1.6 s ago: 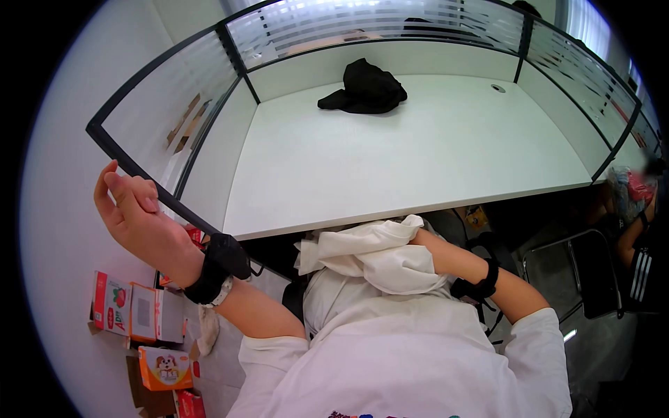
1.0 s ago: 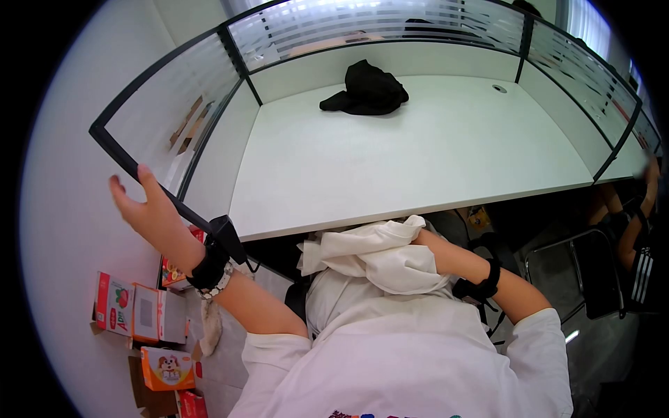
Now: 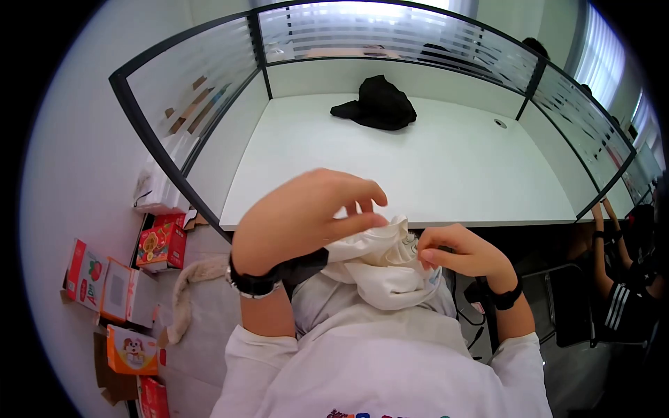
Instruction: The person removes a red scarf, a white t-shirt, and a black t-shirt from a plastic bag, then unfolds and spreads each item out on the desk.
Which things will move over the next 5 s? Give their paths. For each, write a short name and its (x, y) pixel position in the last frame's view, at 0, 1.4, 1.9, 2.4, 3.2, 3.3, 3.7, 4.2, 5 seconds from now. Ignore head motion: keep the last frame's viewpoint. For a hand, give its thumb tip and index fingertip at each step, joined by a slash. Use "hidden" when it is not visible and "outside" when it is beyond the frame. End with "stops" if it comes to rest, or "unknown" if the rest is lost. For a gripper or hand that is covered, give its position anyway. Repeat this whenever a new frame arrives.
white t-shirt: (382, 263) (426, 240) (427, 244) (429, 237) (407, 151) (387, 117) (389, 81) (389, 69) (389, 53)
left hand: (377, 217)/(376, 202) (377, 197)/(360, 191) (392, 201)/(372, 184) (389, 193)/(361, 183) (342, 38)/(311, 44) outside unknown
right hand: (423, 253)/(421, 257) (509, 195)/(508, 209) (482, 234)/(481, 231) (499, 201)/(496, 198) (582, 131)/(581, 132) (605, 129)/(607, 123) unknown

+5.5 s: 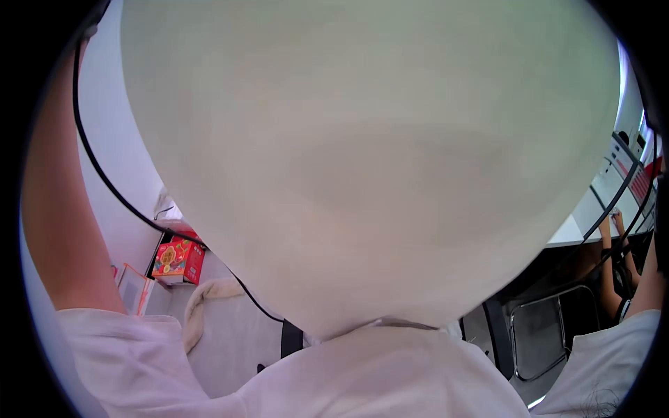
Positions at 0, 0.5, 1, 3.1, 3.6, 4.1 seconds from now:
white t-shirt: (376, 152) (410, 107) (383, 218) hidden hidden (385, 172)

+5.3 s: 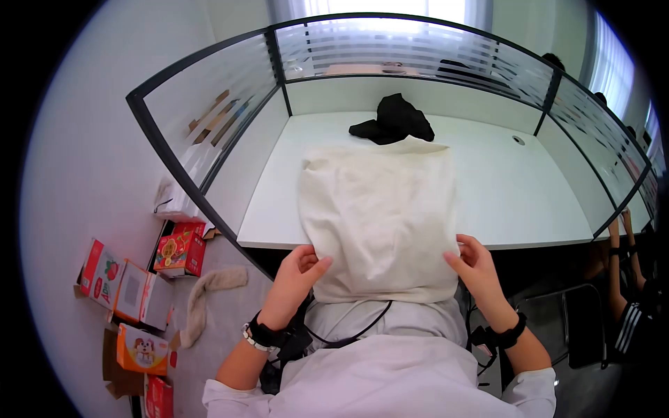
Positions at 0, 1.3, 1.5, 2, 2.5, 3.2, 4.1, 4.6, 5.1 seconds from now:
white t-shirt: (379, 219) (397, 144) (402, 121) (416, 180) (395, 302) (634, 107) hidden hidden hidden
black shirt: (398, 120) (398, 120) (398, 120) (398, 120) (398, 120) (398, 120) (370, 166) (423, 217) (428, 210)
left hand: (325, 255)/(325, 248) (252, 16)/(281, 27) (234, 4)/(256, 15) (354, 63)/(337, 39) (397, 201)/(411, 176) (346, 221)/(348, 218) (337, 207)/(335, 208) (347, 224)/(347, 186) (361, 168)/(363, 166)
right hand: (445, 253)/(449, 237) (540, 109)/(526, 109) (562, 103)/(550, 100) (504, 107)/(497, 98) (409, 258)/(409, 239) (556, 142)/(552, 136) (414, 192)/(405, 173) (486, 216)/(480, 179) (496, 189)/(488, 186)

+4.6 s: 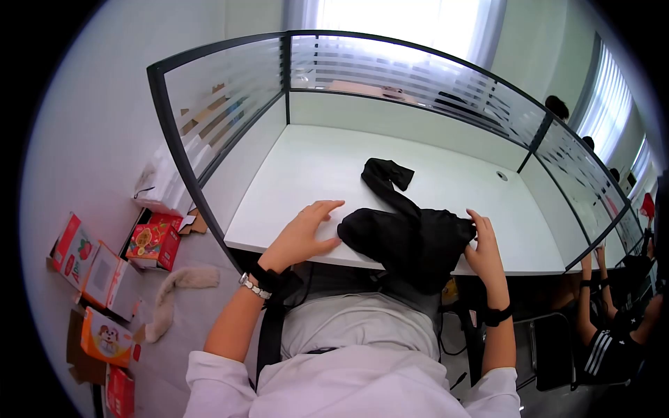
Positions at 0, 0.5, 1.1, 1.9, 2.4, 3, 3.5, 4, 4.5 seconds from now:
black shirt: (410, 238) (421, 232) (409, 227) (371, 272) (387, 244) (351, 224) (415, 285) (433, 292) (402, 249)
left hand: (337, 238)/(342, 202) (359, 186)/(360, 184) (301, 147)/(309, 144) (382, 242)/(366, 224) (366, 165)/(382, 161) (254, 161)/(256, 127) (386, 250)/(372, 217) (424, 254)/(430, 237) (352, 167)/(348, 162)
right hand: (466, 243)/(465, 209) (479, 220)/(472, 216) (498, 266)/(470, 240) (442, 281)/(440, 257) (434, 282)/(426, 243) (436, 268)/(430, 247) (466, 279)/(464, 243) (457, 277)/(453, 240) (467, 247)/(460, 241)

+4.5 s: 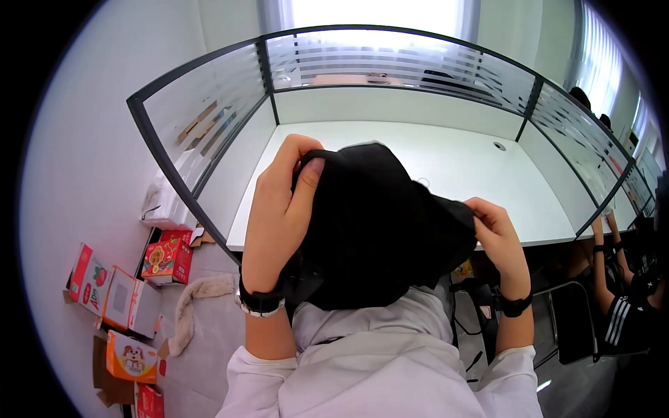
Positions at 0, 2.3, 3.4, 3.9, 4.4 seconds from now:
black shirt: (376, 230) hidden hidden hidden (415, 76)

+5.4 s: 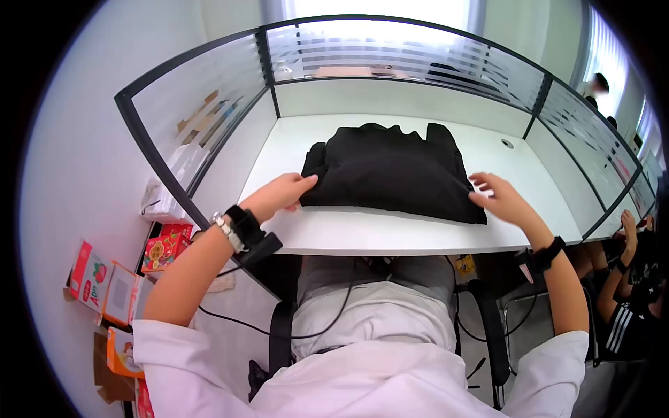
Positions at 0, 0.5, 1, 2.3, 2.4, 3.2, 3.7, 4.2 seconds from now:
black shirt: (392, 176) (394, 171) (390, 188) (431, 204) (436, 207) (436, 199) hidden hidden
left hand: (317, 175)/(307, 191) (330, 202)/(348, 179) (292, 202)/(298, 201) (395, 247)/(404, 235) (407, 204)/(410, 194) (348, 225)/(342, 197) (343, 222)/(344, 206) (344, 225)/(345, 208)
right hand: (472, 194)/(471, 177) (450, 218)/(442, 185) (483, 232)/(466, 227) (474, 253)/(451, 232) (478, 217)/(458, 190) (430, 189)/(418, 169) (541, 114)/(539, 112) (487, 224)/(485, 210)

